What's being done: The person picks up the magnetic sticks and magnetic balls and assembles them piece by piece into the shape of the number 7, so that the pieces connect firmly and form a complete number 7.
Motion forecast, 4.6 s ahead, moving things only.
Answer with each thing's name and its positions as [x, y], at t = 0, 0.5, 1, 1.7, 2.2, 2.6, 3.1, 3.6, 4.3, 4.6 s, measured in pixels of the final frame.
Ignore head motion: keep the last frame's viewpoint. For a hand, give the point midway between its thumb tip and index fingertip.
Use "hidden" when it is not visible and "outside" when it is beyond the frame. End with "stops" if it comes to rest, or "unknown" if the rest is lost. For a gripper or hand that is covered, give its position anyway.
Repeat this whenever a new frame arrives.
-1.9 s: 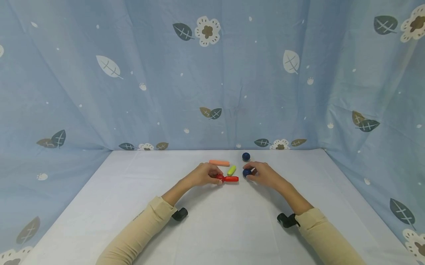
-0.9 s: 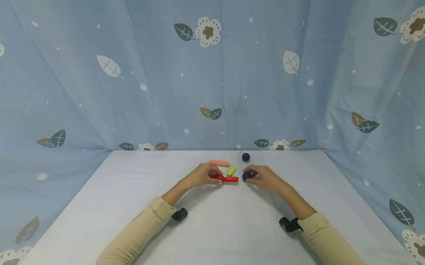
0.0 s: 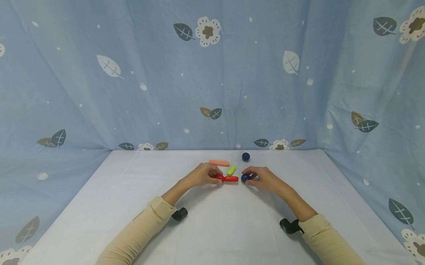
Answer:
right hand: [244, 180] [243, 181] [243, 181] [242, 181] [240, 180] [238, 173] [236, 167] [230, 169] stops

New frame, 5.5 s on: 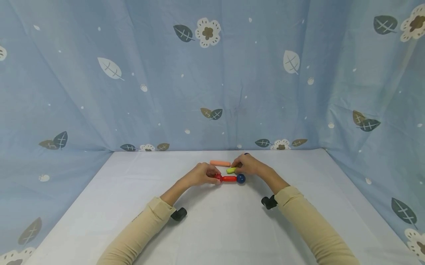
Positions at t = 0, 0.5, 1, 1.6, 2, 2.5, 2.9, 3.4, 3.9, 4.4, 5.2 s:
yellow-green magnetic stick: [232, 170] [234, 169] [237, 168] [242, 170] [246, 170] [248, 171] [250, 173] [251, 175] [251, 178] [252, 181] [249, 185]
right hand: [232, 171] [233, 170] [238, 170] [243, 173] [246, 173] [249, 174] [251, 176] [251, 177] [251, 178] [251, 180] [249, 185]

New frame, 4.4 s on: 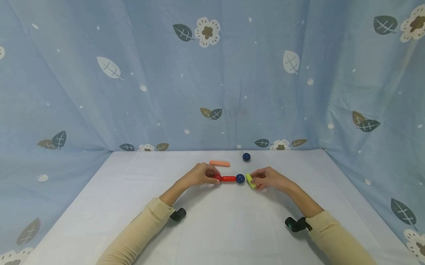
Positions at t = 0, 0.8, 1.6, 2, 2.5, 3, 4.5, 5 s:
yellow-green magnetic stick: [251, 181] [248, 185] [243, 191] [242, 190] [241, 189] [241, 189] [238, 184] [238, 183]
right hand: [250, 180] [248, 185] [243, 191] [242, 190] [241, 189] [241, 189] [240, 185] [240, 185]

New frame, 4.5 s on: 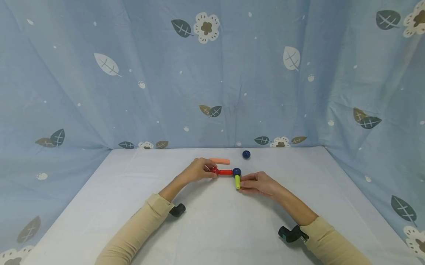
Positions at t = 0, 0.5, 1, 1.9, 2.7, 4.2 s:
right hand: [239, 183] [240, 183] [239, 180] [242, 168] [228, 159] [220, 162]

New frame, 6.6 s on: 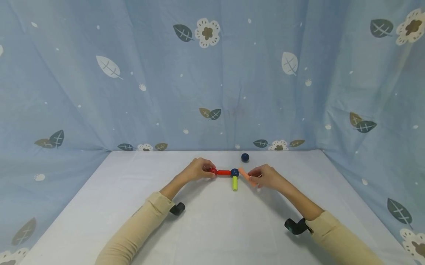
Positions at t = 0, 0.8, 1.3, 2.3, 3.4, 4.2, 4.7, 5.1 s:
long orange magnetic stick: [247, 177] [246, 186] [246, 189] [245, 193] [244, 199] stops
left hand: [214, 175] [214, 174] [214, 175] [213, 174] [222, 171] [230, 179] [234, 179] [235, 183]
right hand: [248, 179] [247, 188] [247, 192] [245, 195] [244, 202] stops

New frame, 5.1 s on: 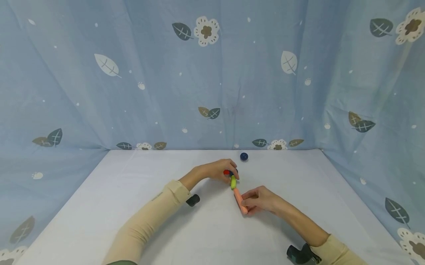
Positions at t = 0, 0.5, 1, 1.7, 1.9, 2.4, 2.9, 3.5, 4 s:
long orange magnetic stick: [240, 201] [240, 201] [239, 201] [238, 200] [238, 199] [237, 200] [236, 199] [240, 195] [240, 192]
right hand: [240, 203] [240, 203] [240, 203] [238, 202] [238, 202] [236, 201] [235, 201] [239, 196] [242, 192]

